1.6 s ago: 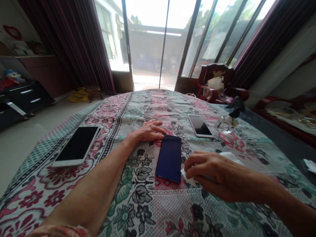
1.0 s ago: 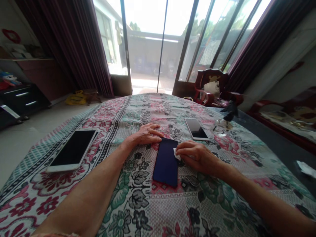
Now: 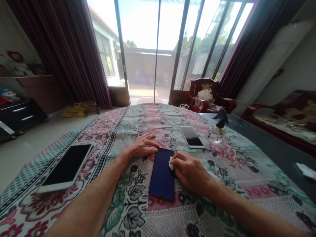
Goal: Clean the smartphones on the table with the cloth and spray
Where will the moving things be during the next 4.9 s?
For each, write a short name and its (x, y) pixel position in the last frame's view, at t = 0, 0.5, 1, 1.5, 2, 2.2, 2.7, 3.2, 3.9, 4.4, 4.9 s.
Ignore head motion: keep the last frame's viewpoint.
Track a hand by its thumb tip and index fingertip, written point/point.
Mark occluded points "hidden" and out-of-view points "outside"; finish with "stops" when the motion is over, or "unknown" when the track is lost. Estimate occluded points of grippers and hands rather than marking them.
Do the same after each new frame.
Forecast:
white wiping cloth: (171, 163) (170, 170) (172, 155) (170, 151) (160, 151) (168, 151) (163, 152) (169, 152) (163, 153) (163, 155) (171, 155)
right hand: (175, 165)/(171, 168) (176, 173)/(172, 177) (176, 155)/(172, 157) (172, 150)/(170, 155) (162, 148)/(162, 152) (170, 151)/(172, 155) (165, 151)/(164, 154) (172, 151)/(171, 155) (165, 153)/(164, 156) (166, 153)/(166, 158) (176, 153)/(172, 158)

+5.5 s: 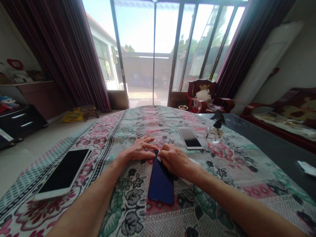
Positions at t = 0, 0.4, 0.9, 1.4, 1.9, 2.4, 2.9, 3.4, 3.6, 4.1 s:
white wiping cloth: (159, 158) (161, 160) (159, 159) (164, 160) (161, 162) (162, 164) (159, 162) (157, 164) (166, 160) (160, 171)
right hand: (161, 157)/(159, 160) (163, 159)/(162, 162) (161, 158)/(159, 161) (167, 159)/(164, 163) (165, 161)/(161, 166) (165, 163)/(160, 167) (162, 161)/(158, 163) (161, 162)/(157, 166) (169, 159)/(166, 164) (163, 170)/(161, 176)

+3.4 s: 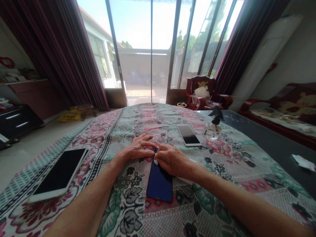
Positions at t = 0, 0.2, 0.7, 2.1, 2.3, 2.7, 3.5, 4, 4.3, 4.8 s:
dark blue smartphone: (160, 176) (160, 175) (161, 176) (162, 175) (161, 174) (161, 173) (163, 172) (164, 170) (159, 167) (155, 157)
white wiping cloth: (156, 161) (165, 158) (159, 168) (164, 151) (163, 151) (164, 150) (165, 150) (165, 148) (164, 151) (164, 147)
left hand: (153, 155)/(156, 149) (154, 154)/(156, 148) (154, 154)/(156, 149) (154, 154)/(156, 148) (154, 154)/(156, 148) (153, 153)/(155, 148) (169, 187)/(155, 151) (171, 193)/(161, 155) (146, 185)/(162, 158) (144, 169)/(150, 148)
right hand: (159, 159)/(156, 163) (168, 157)/(165, 161) (162, 167)/(160, 174) (167, 150)/(164, 153) (166, 150)/(163, 153) (166, 148)/(163, 150) (167, 148)/(164, 149) (167, 148)/(164, 150) (166, 150)/(162, 151) (166, 146)/(162, 146)

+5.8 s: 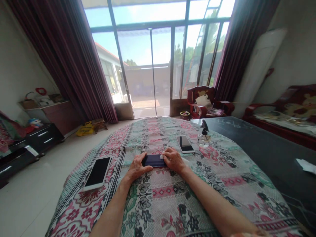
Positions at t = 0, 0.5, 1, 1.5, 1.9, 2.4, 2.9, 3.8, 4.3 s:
dark blue smartphone: (155, 161) (156, 161) (153, 160) (153, 161) (151, 162) (151, 162) (152, 161) (149, 163) (147, 163)
white wiping cloth: (162, 157) (163, 162) (157, 160) (156, 158) (155, 161) (153, 158) (153, 165) (149, 158) (148, 162)
left hand: (151, 167)/(147, 153) (151, 167)/(147, 153) (151, 167)/(147, 152) (146, 168)/(146, 152) (148, 169)/(148, 152) (148, 169)/(147, 151) (148, 170)/(147, 151) (146, 172)/(146, 155) (146, 172)/(146, 156)
right hand: (164, 156)/(161, 156) (165, 163)/(162, 163) (158, 159)/(158, 163) (158, 157)/(157, 160) (157, 160)/(155, 162) (154, 156)/(153, 159) (155, 165)/(153, 168) (150, 156)/(150, 160) (149, 160)/(148, 163)

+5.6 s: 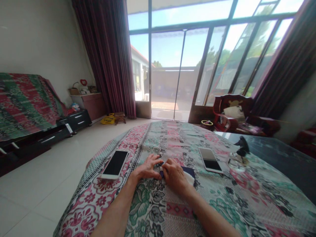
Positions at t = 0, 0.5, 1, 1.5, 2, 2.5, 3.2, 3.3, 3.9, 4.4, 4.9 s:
dark blue smartphone: (186, 171) (186, 171) (166, 171) (185, 172) (171, 172) (170, 170) (170, 172) (170, 172) (173, 173) stops
white wiping cloth: (162, 173) (162, 174) (164, 166) (164, 172) (174, 166) (171, 180) (176, 172) (175, 174) (178, 167) (182, 181) (182, 169)
left hand: (160, 181)/(163, 162) (160, 181)/(163, 163) (160, 181)/(163, 163) (161, 181)/(163, 163) (162, 182)/(163, 163) (162, 182)/(163, 163) (163, 184)/(164, 162) (165, 184)/(166, 162) stops
right hand: (164, 167)/(163, 171) (164, 169)/(163, 173) (165, 164)/(164, 168) (166, 172)/(165, 177) (176, 165)/(174, 168) (174, 179)/(174, 184) (178, 171)/(178, 175) (178, 173)/(177, 178) (181, 167)/(179, 170) (185, 181)/(182, 185) (185, 168)/(183, 171)

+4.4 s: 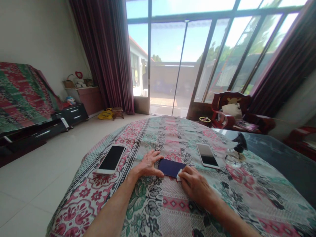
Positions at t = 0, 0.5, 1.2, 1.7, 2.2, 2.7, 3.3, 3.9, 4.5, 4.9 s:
white wiping cloth: (179, 176) (179, 164) (186, 167) (187, 167) (189, 171) (187, 164) (188, 172) (184, 170) (190, 166) (189, 166)
right hand: (182, 176)/(179, 180) (182, 163)/(180, 166) (188, 167)/(185, 170) (190, 167)/(187, 168) (192, 174)/(189, 175) (190, 165)/(187, 166) (191, 172)/(188, 175) (186, 172)/(183, 172) (193, 166)/(189, 166) (192, 166)/(189, 167)

